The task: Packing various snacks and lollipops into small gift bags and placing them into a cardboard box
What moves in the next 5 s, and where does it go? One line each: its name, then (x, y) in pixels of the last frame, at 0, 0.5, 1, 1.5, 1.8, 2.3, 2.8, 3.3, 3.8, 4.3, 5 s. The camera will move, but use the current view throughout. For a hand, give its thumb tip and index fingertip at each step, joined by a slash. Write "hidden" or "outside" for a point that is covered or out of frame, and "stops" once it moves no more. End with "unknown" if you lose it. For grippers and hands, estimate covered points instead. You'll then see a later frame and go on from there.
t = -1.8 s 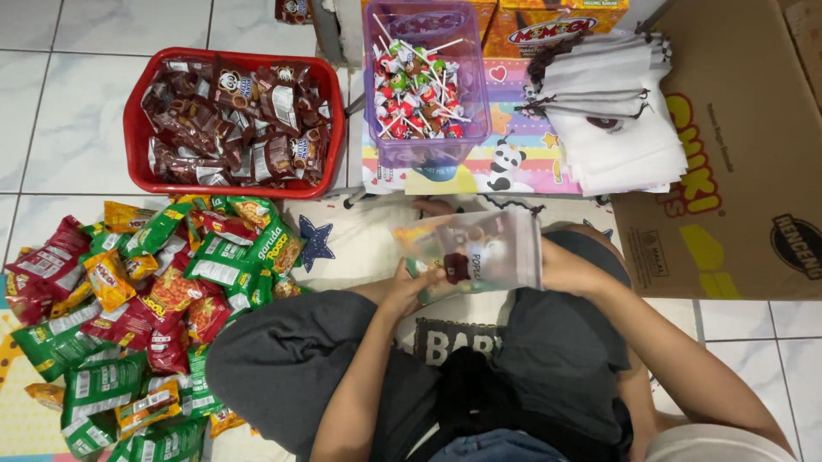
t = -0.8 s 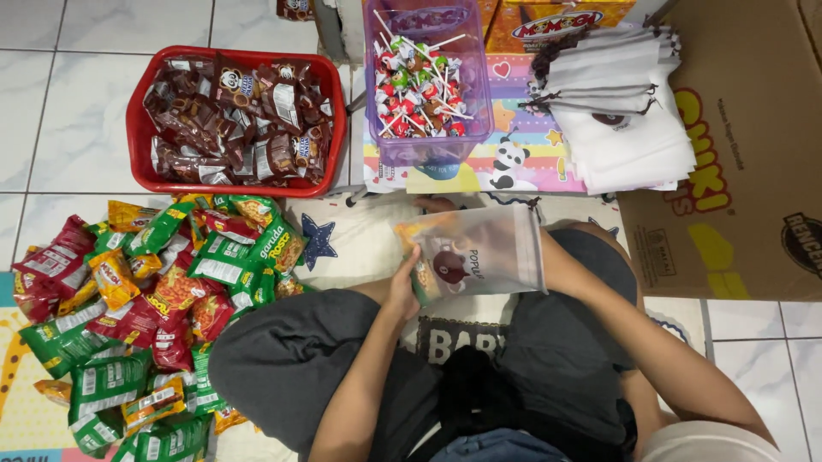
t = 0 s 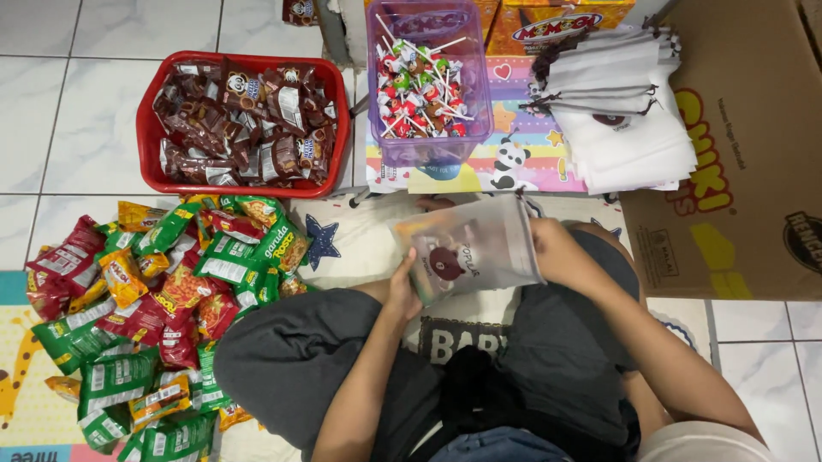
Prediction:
translucent drawstring gift bag with bear print: (467, 249) (462, 222) (465, 221) (448, 218) (436, 219) (431, 219) (432, 219) (464, 229) (479, 246) stops
green-wrapped lollipop: hidden hidden hidden hidden hidden (401, 78) (432, 74) (513, 157) hidden hidden hidden
left hand: (413, 248)/(429, 242) (432, 246)/(431, 245) (427, 258)/(420, 270) (417, 248)/(411, 266) (411, 243)/(403, 260) (405, 246)/(401, 263) (402, 259)/(416, 242) (425, 258)/(415, 272) (438, 268)/(441, 262) (438, 265)/(441, 253) (439, 264)/(442, 254)
right hand: (498, 261)/(502, 251) (506, 196)/(502, 183) (485, 126)/(477, 119) (423, 90)/(415, 86) (393, 102)/(405, 80) (401, 102)/(388, 68) (460, 70)/(442, 61) (534, 156)/(544, 145) (489, 212)/(490, 203) (487, 237)/(479, 211) (467, 231)/(455, 215)

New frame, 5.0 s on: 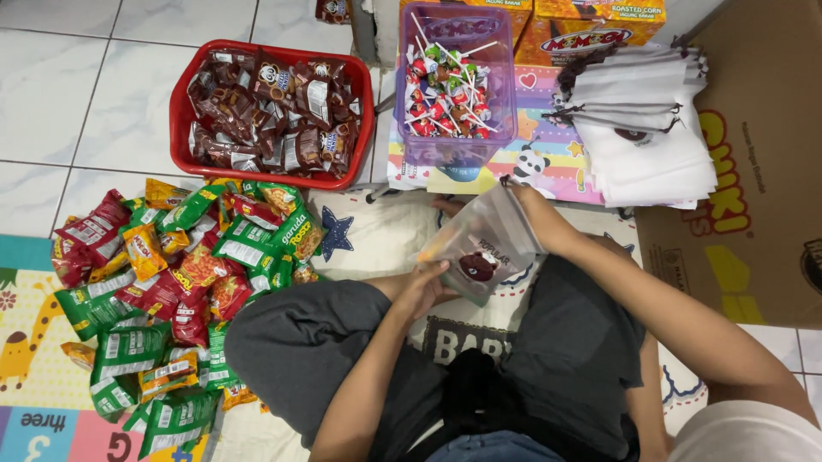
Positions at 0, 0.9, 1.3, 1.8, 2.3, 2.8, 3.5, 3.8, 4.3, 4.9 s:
translucent drawstring gift bag with bear print: (485, 243) (482, 230) (478, 232) (523, 250) (554, 273) (600, 274) (590, 249) (566, 248) (593, 259) (619, 360)
left hand: (449, 262)/(453, 252) (453, 258)/(456, 248) (452, 268)/(458, 269) (488, 289)/(496, 273) (548, 259)/(538, 199) (575, 221)/(587, 219) (522, 205)/(544, 222) (467, 206)/(483, 226) (509, 223)/(519, 252) (657, 337)/(655, 288)
right hand: (481, 228)/(470, 212) (510, 198)/(506, 173) (569, 223)/(575, 227) (539, 234)/(548, 223) (558, 258)/(568, 243) (649, 253)/(648, 224) (690, 252)/(665, 240) (704, 254)/(677, 247) (755, 262)/(718, 256) (650, 361)/(625, 347)

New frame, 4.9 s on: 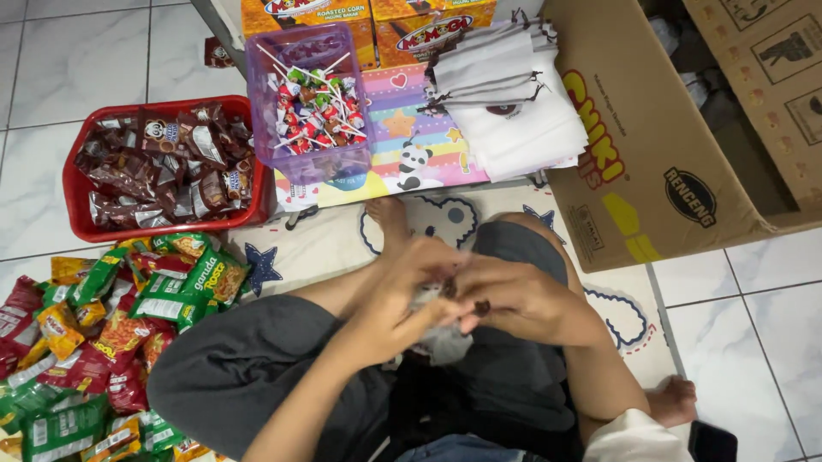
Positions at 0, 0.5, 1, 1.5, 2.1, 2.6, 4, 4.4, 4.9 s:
translucent drawstring gift bag with bear print: (441, 331) (469, 345) (466, 343) (436, 295) (441, 332) (450, 311) (392, 381) (397, 387) (379, 445)
left hand: (458, 302)/(466, 255) (467, 336)/(448, 340) (442, 320)/(449, 321) (431, 296)/(435, 284) (451, 314)/(462, 315) (431, 290)/(444, 286) (365, 335)/(379, 323) (384, 345)/(391, 335) (351, 410)/(356, 402)
right hand: (468, 325)/(453, 317) (488, 371)/(475, 354) (550, 321)/(508, 279) (468, 392)/(447, 386) (450, 317)/(448, 292) (452, 282)/(444, 270) (501, 328)/(484, 329) (410, 386)/(410, 339) (401, 445)/(418, 416)

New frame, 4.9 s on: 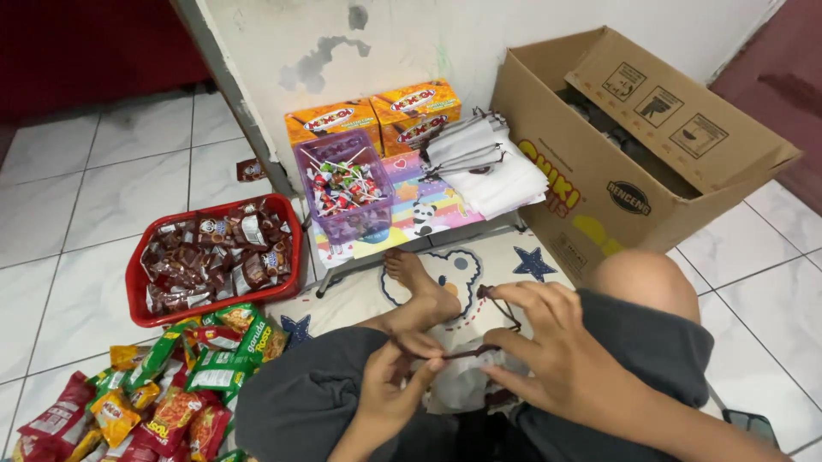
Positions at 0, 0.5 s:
translucent drawstring gift bag with bear print: (465, 379) (618, 222)
left hand: (436, 358)/(437, 358) (338, 366)/(345, 345)
right hand: (482, 372)/(491, 339) (637, 193)/(706, 153)

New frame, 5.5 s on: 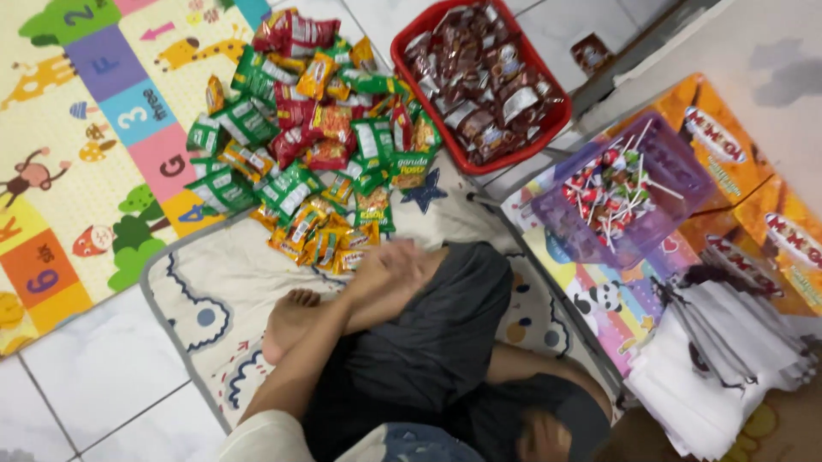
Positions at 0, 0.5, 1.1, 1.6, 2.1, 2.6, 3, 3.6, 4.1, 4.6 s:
red Rosta snack packet: (327, 154) (327, 154) (327, 154) (344, 152) (416, 207) (659, 330) (625, 308) (613, 304) stops
yellow Momogi snack packet: hidden hidden hidden hidden hidden (350, 216) (350, 216) (350, 216) (353, 211) (435, 260)
left hand: (407, 270)/(408, 266) (361, 249)/(355, 222) (342, 213)/(338, 202) (338, 167)/(340, 151) (387, 211)/(394, 212) (628, 359)/(636, 360) (606, 335)/(616, 335) (469, 258)/(469, 251) (355, 234)/(353, 199) (439, 274)/(429, 253)

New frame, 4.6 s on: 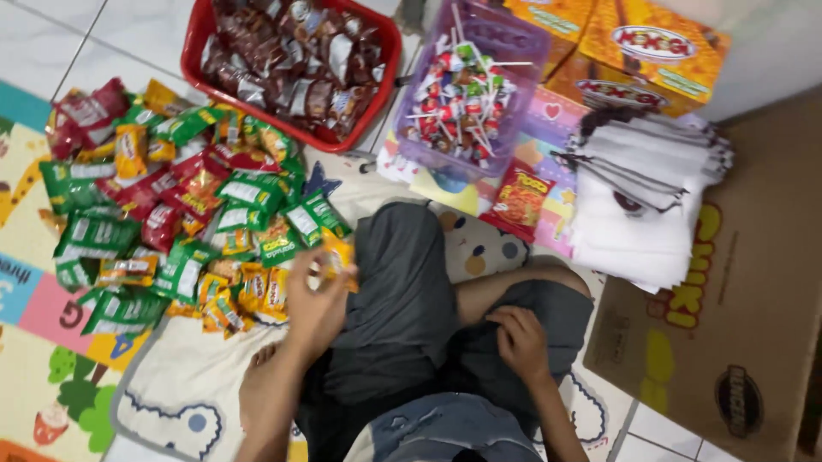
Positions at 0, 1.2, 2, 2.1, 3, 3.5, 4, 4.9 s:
yellow Momogi snack packet: (338, 258) (580, 151) (537, 142) (538, 141) (544, 147) stops
brown chocolate snack packet: hidden hidden hidden hidden hidden hidden (330, 75) (263, 122)
left hand: (349, 268)/(330, 255) (413, 266)/(415, 258) (408, 257)/(410, 252) (408, 257)/(410, 252) (357, 243)/(350, 233) (272, 202)/(268, 195) (361, 97)/(375, 84) (261, 149)/(242, 127)
right hand: (501, 322)/(487, 318) (572, 177)/(609, 143) (549, 161)/(542, 152) (550, 161)/(544, 149) (354, 294)/(341, 268) (365, 287)/(352, 263) (371, 281)/(361, 262) (386, 275)/(374, 261)

